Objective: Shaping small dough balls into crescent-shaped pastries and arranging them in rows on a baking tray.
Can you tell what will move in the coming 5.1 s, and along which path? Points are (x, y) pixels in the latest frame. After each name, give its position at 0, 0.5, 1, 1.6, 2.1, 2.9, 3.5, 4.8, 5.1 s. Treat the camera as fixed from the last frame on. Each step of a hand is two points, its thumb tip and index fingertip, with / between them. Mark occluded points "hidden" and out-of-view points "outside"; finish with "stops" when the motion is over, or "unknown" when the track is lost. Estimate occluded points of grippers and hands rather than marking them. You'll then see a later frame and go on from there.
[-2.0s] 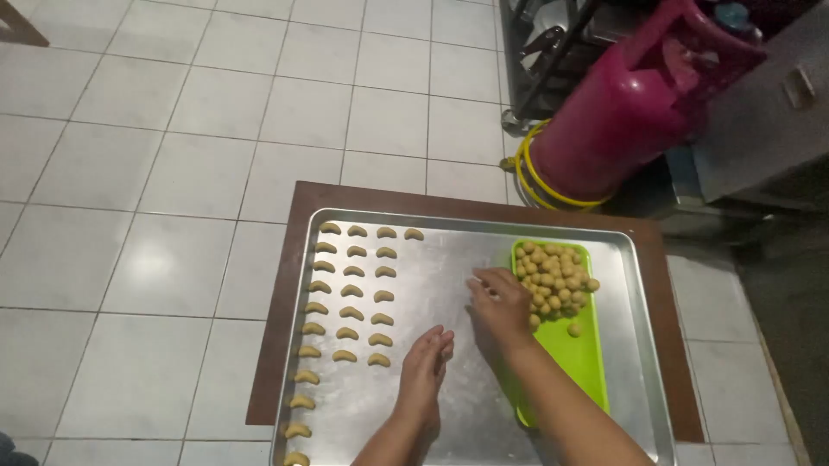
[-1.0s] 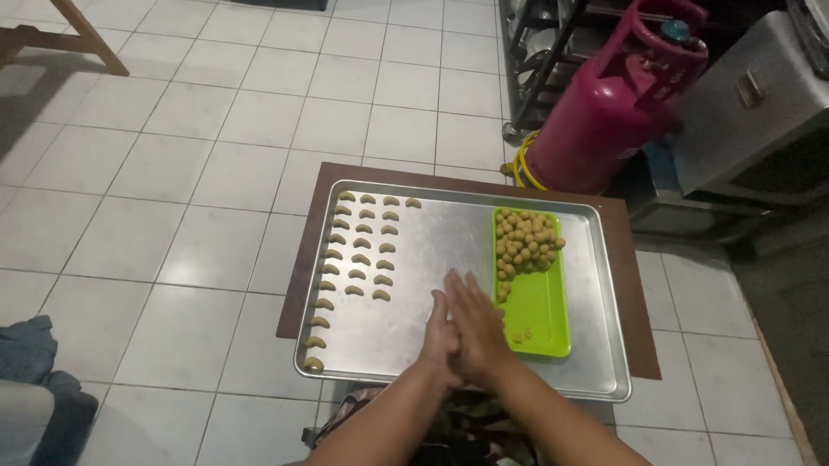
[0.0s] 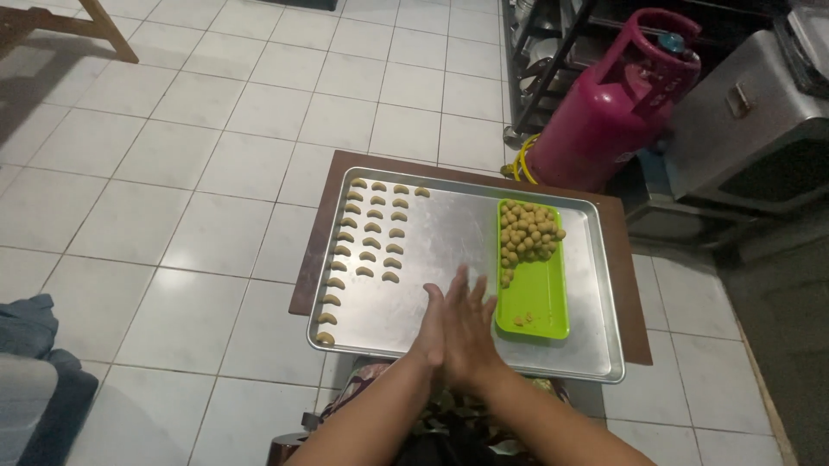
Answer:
small tan dough piece: hidden hidden hidden hidden hidden hidden (442, 300) (421, 204) (420, 205)
left hand: (425, 283)/(466, 267) (417, 279)/(482, 265) (437, 306)/(466, 259) (424, 278)/(480, 271) (438, 274)/(473, 260) (412, 273)/(467, 266) (388, 263)/(443, 255) (401, 251)/(415, 243) (403, 251)/(417, 243)
right hand: (411, 341)/(432, 286) (445, 306)/(479, 261) (443, 322)/(474, 262) (468, 293)/(496, 248) (426, 327)/(444, 274) (445, 292)/(472, 249) (454, 284)/(466, 251) (420, 202)/(424, 198) (418, 203)/(421, 198)

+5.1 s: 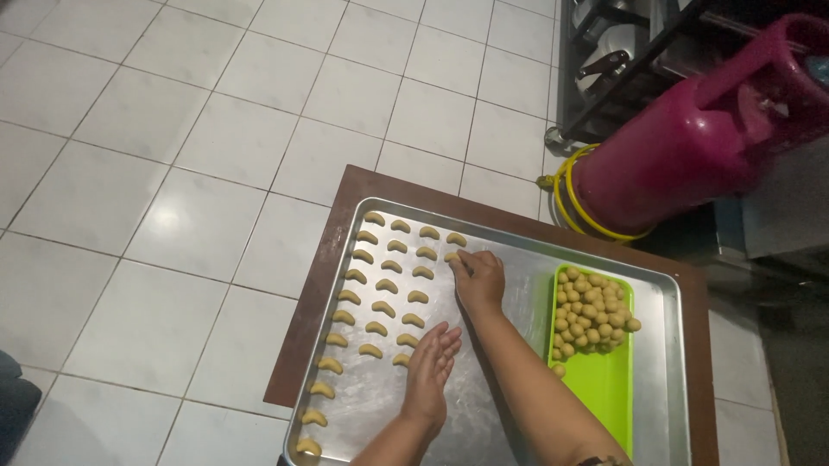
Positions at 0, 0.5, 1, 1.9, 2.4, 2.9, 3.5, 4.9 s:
left hand: (431, 343)/(448, 326) (449, 352)/(464, 337) (486, 386)/(503, 374) (437, 418)/(511, 400) (459, 433)/(492, 397) (443, 429)/(527, 430) (438, 436)/(504, 420) (460, 463)/(548, 438)
right hand: (453, 262)/(457, 255) (506, 315)/(507, 301) (549, 402)/(545, 381) outside/(497, 427) outside/(495, 436) outside/(511, 417) outside/(486, 460) outside/(532, 423)

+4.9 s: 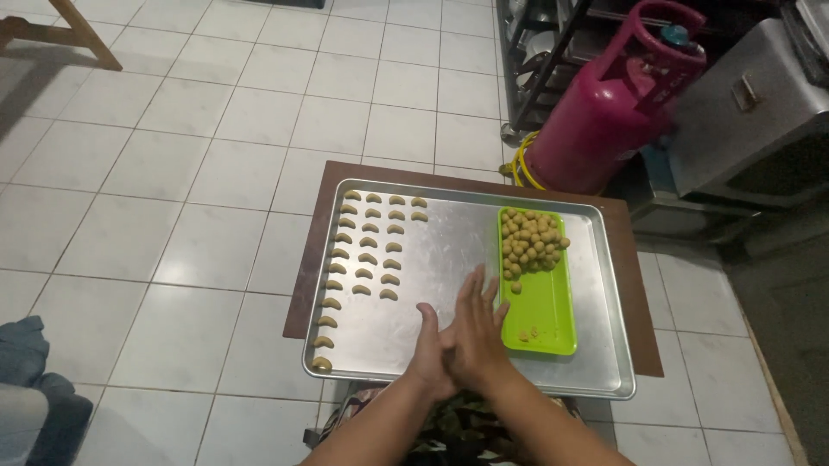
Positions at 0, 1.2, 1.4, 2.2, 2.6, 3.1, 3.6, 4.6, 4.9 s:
small tan dough piece: hidden hidden hidden (445, 326) (432, 274) (420, 228) stops
left hand: (416, 302)/(479, 282) (406, 302)/(462, 288) (403, 297)/(465, 293) (423, 285)/(438, 271) (432, 267)/(434, 257) (404, 266)/(416, 262) (408, 267)/(420, 265) (419, 274)/(429, 272) (437, 285)/(449, 284)
right hand: (437, 335)/(468, 278) (434, 351)/(454, 289) (431, 342)/(454, 281) (446, 331)/(438, 319) (444, 303)/(437, 297) (418, 225)/(420, 220) (414, 232)/(419, 216) (507, 256)/(510, 248) (507, 289)/(512, 283)

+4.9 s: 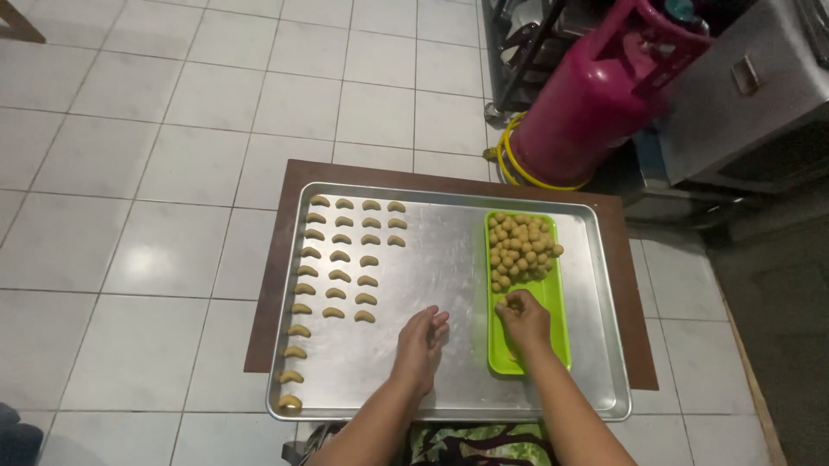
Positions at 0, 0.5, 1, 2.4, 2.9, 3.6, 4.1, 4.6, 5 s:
small tan dough piece: (503, 304) (454, 383) hidden hidden hidden hidden hidden (441, 397) (440, 400)
left hand: (426, 315)/(439, 309) (421, 328)/(478, 342) (386, 363)/(437, 333) (386, 365)/(464, 344) (402, 365)/(479, 353) (397, 365)/(465, 334) (393, 367)/(463, 333) (387, 351)/(458, 339) (393, 355)/(440, 343)
right hand: (500, 310)/(506, 303) (462, 366)/(456, 316) (405, 457)/(426, 362) (425, 411)/(454, 343) (417, 418)/(458, 334) (428, 408)/(456, 339) (433, 414)/(455, 337) (447, 416)/(467, 341) (444, 419)/(438, 400)

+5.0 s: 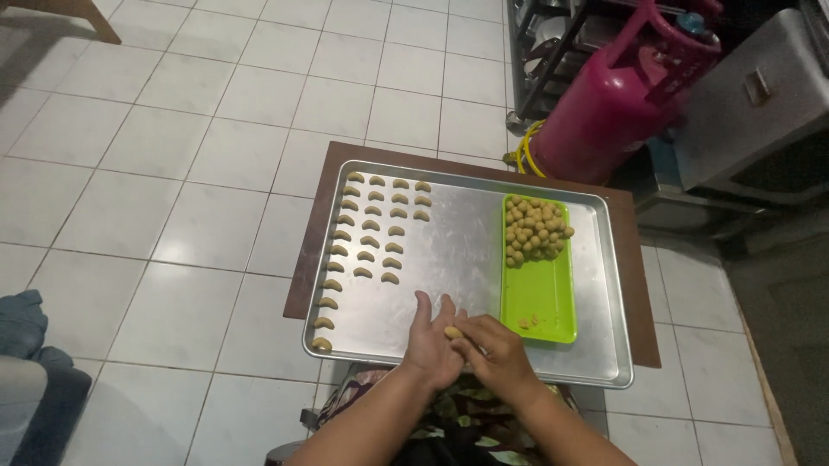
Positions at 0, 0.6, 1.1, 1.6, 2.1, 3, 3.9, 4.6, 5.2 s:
small tan dough piece: (452, 331) (435, 269) (425, 233) stops
left hand: (412, 294)/(454, 295) (429, 287)/(427, 271) (391, 269)/(405, 265) (395, 269)/(405, 265) (399, 270)/(408, 265) (410, 276)/(422, 273) (446, 281)/(482, 290) (405, 299)/(461, 291) (416, 300)/(480, 291)
right hand: (455, 344)/(451, 326) (442, 321)/(440, 314) (424, 238)/(427, 230) (419, 234)/(422, 227) (404, 237)/(405, 226) (525, 263)/(534, 258) (457, 329)/(453, 312) (441, 322)/(468, 278) (426, 368)/(459, 306)

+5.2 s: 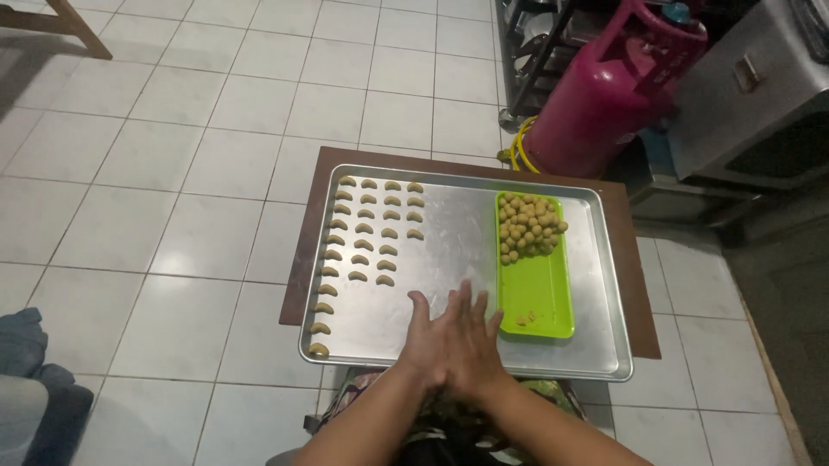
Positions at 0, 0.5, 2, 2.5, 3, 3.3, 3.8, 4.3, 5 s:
small tan dough piece: hidden hidden hidden hidden hidden (434, 332) (434, 326) (422, 302) (409, 240)
left hand: (411, 293)/(473, 282) (431, 296)/(499, 311) (406, 299)/(453, 282) (403, 300)/(470, 297) (397, 293)/(464, 277) (382, 291)/(444, 282) (409, 283)/(425, 273) (399, 268)/(394, 267) (387, 277)/(406, 277)
right hand: (422, 359)/(454, 298) (442, 327)/(484, 271) (417, 367)/(441, 297) (449, 321)/(472, 264) (418, 347)/(443, 285) (438, 328)/(455, 283) (437, 331)/(430, 319) (422, 305)/(422, 302) (409, 244)/(412, 240)

